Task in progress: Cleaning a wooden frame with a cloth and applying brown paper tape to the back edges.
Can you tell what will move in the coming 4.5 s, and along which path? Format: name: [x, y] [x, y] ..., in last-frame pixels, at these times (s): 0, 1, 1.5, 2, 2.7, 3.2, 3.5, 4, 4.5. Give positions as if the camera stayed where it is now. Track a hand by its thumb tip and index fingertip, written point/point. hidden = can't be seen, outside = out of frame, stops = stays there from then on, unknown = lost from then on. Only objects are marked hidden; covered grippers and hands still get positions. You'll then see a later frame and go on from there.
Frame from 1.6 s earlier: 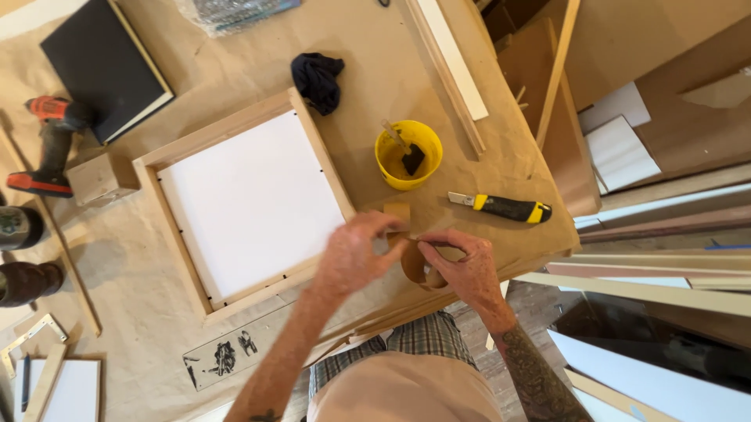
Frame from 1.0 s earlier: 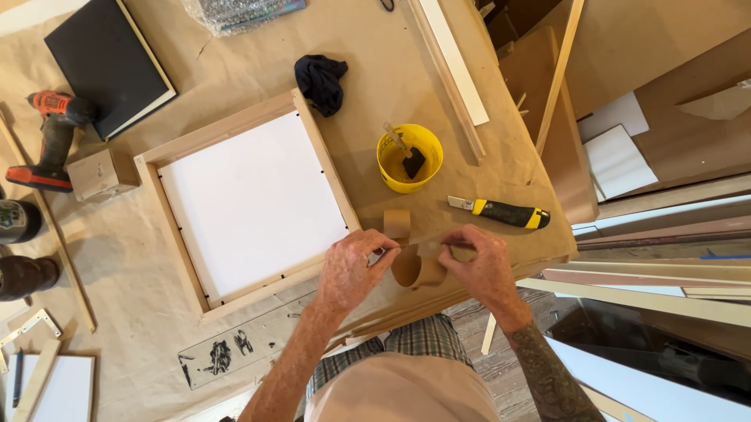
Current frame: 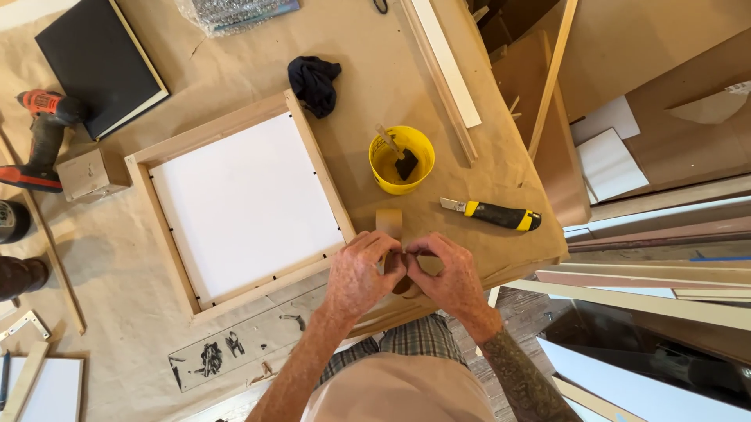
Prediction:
yellow and black utility knife: [493, 213] [484, 214] [474, 252] [455, 251] [441, 243] stops
left hand: [396, 257]/[398, 255] [395, 267]/[392, 254] [393, 287]/[382, 245] [405, 283]/[392, 251] [409, 262]/[403, 252] [409, 263]/[402, 254] [409, 263]/[403, 254] [410, 268]/[404, 259] [410, 269]/[405, 260]
right hand: [406, 255]/[408, 252] [487, 230]/[489, 201] [481, 260]/[472, 243] [461, 255]/[449, 244] [450, 245]/[438, 232] stops

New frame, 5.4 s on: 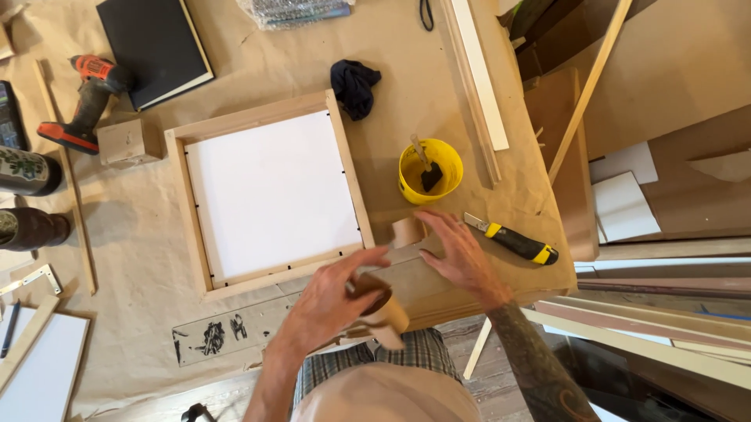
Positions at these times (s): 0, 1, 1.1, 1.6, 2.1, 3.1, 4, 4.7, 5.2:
brown paper tape strip: [381, 308] [334, 313] [328, 316] [344, 341] [347, 393] [300, 371] outside [320, 391] [360, 402]
small roll of brown tape: [407, 231] [385, 215] stops
left hand: [381, 298]/[395, 253] [339, 296]/[328, 286] [337, 294]/[328, 286] [359, 336]/[335, 303] [335, 326]/[333, 320] [221, 361]/[201, 361] [333, 341]/[328, 330] [241, 343]/[232, 335] outside
right hand: [422, 256]/[414, 214] [367, 303]/[368, 295] [359, 321]/[365, 309] [364, 322]/[356, 298] [353, 341]/[347, 331] [435, 343]/[424, 352] [344, 365]/[346, 352] [437, 403]/[440, 389] [388, 328]/[385, 318]

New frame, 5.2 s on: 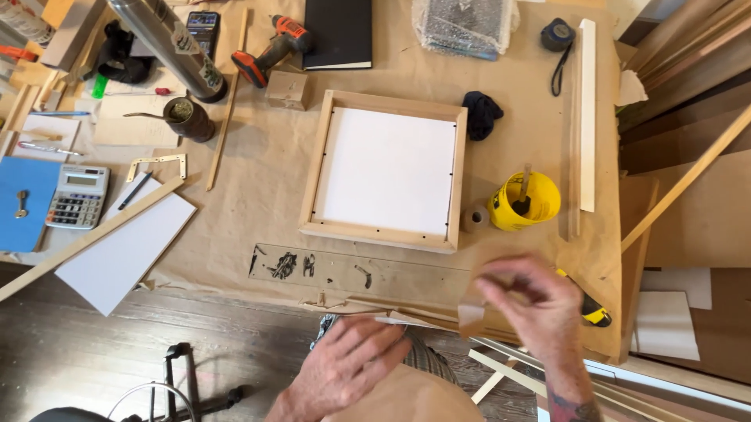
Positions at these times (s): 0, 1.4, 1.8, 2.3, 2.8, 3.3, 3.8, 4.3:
brown paper tape strip: [467, 314] [373, 274] [376, 245] [376, 245] [376, 245] [376, 245] [376, 245] [345, 277]
black foam brush with wooden handle: [522, 196] [522, 196] [528, 193] [530, 191] [540, 188] [540, 189] [587, 249] [383, 277]
left hand: [389, 357]/[408, 343] [293, 279]/[305, 265] [458, 248]/[437, 187] [516, 230]/[527, 171] [517, 230]/[527, 173] [519, 228]/[518, 170] [409, 226]/[410, 217] [320, 285]/[322, 273]
right hand: [481, 286]/[484, 275] [426, 287]/[429, 274] [530, 199]/[538, 193] [531, 187]/[538, 195] [538, 174]/[548, 182] [537, 173]/[548, 179] [632, 251]/[614, 242] [404, 273]/[396, 270]

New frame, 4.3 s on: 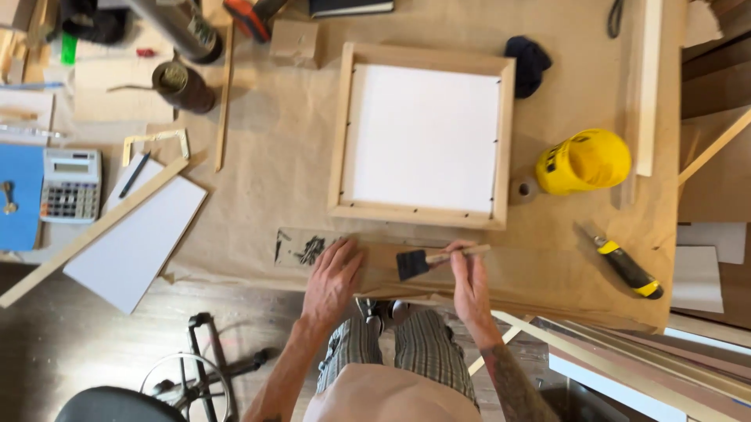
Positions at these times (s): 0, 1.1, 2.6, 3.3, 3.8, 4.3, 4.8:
brown paper tape strip: [387, 258] [407, 250] [412, 253] [409, 253] [402, 252] [407, 254] [371, 250]
black foam brush with wooden handle: [434, 259] [400, 249] [406, 255] [481, 266] [447, 254] [533, 264] [375, 256]
left hand: [360, 267]/[362, 254] [358, 258]/[360, 248] [357, 256]/[358, 250] [357, 258]/[358, 249] [356, 259]/[356, 245] [358, 263]/[364, 251] [451, 300]/[430, 272]
right hand: [457, 254]/[447, 250] [408, 252]/[406, 247] [414, 259]/[413, 251] [496, 270]/[493, 265] [456, 256]/[458, 249] [540, 266]/[536, 262] [376, 262]/[383, 255]

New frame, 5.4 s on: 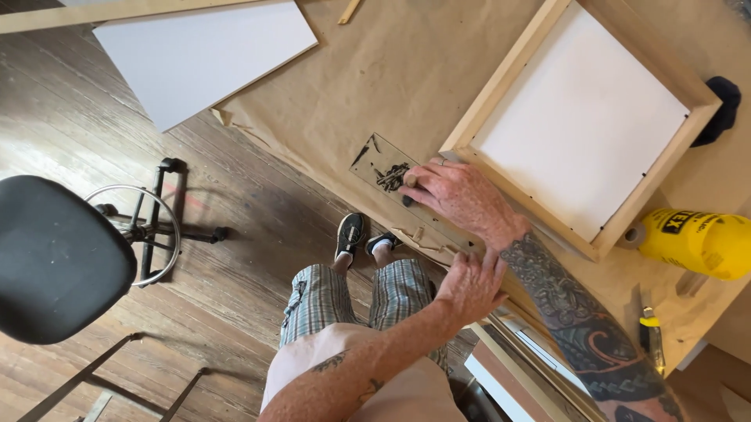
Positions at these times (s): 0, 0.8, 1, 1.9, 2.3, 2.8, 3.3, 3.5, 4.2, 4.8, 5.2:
brown paper tape strip: [449, 219] [461, 222] [453, 215] [450, 220] [462, 235] [511, 267] [561, 302] [571, 313] [615, 321] [589, 223] [535, 201]
black foam brush with wooden handle: [410, 191] [423, 187] [475, 227] [410, 188] outside [727, 257] [721, 242] stops
left hand: [500, 301]/[497, 258] [497, 299]/[496, 250] [498, 299]/[498, 250] [494, 296]/[481, 277] [450, 268]/[489, 248] [497, 272]/[513, 249] [538, 295]/[544, 267] [525, 298]/[535, 264] [478, 306]/[467, 205] [488, 195]/[494, 150] [480, 162]/[489, 122]
right hand: [409, 192]/[413, 185] [422, 183]/[427, 183] [471, 222]/[485, 221] [421, 194]/[422, 190] outside outside [589, 365]/[622, 338] [606, 373]/[634, 352] [670, 360]/[705, 366] [677, 264]/[687, 248] [599, 246]/[602, 250]

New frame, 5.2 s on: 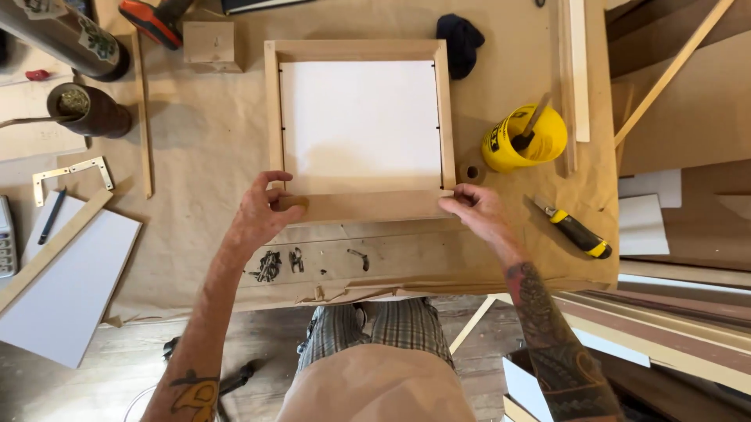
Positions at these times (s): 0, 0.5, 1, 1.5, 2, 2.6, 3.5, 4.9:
right hand: [440, 201]/[449, 200] [438, 205]/[446, 202] [438, 207]/[447, 201] [439, 207]/[446, 202] [439, 208]/[446, 201] [443, 210]/[464, 180] [440, 212]/[461, 179] [457, 209]/[470, 181]

